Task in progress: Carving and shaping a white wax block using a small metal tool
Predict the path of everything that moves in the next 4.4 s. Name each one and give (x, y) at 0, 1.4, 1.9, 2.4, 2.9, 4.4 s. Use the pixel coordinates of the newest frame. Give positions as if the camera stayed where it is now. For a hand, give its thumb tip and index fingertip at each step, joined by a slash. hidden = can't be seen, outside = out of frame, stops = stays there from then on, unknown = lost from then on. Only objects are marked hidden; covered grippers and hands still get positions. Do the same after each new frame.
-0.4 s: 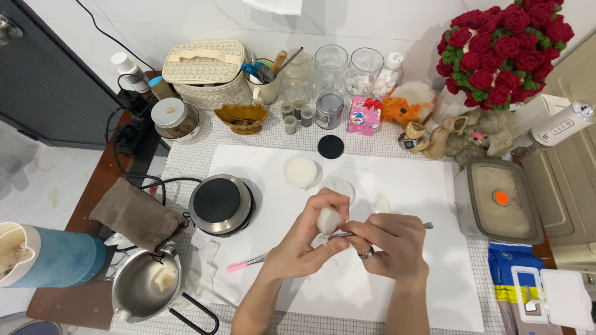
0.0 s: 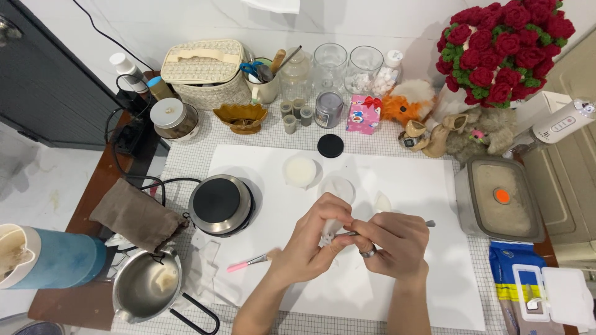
white wax block: (331, 228) (329, 223) (323, 224) (317, 230) (318, 212) (324, 212)
slim metal carving tool: (382, 229) (383, 228) (379, 226) (382, 224) (388, 225) (397, 229)
left hand: (347, 236)/(349, 222) (349, 229)/(344, 210) (347, 224)/(343, 217) (347, 222)/(348, 222) (350, 231)/(334, 185) (356, 232)/(340, 190)
right hand: (354, 226)/(354, 230) (359, 224)/(353, 227) (351, 222)/(350, 221) (367, 216)/(357, 221) (360, 225)/(355, 218) (368, 228)/(363, 216)

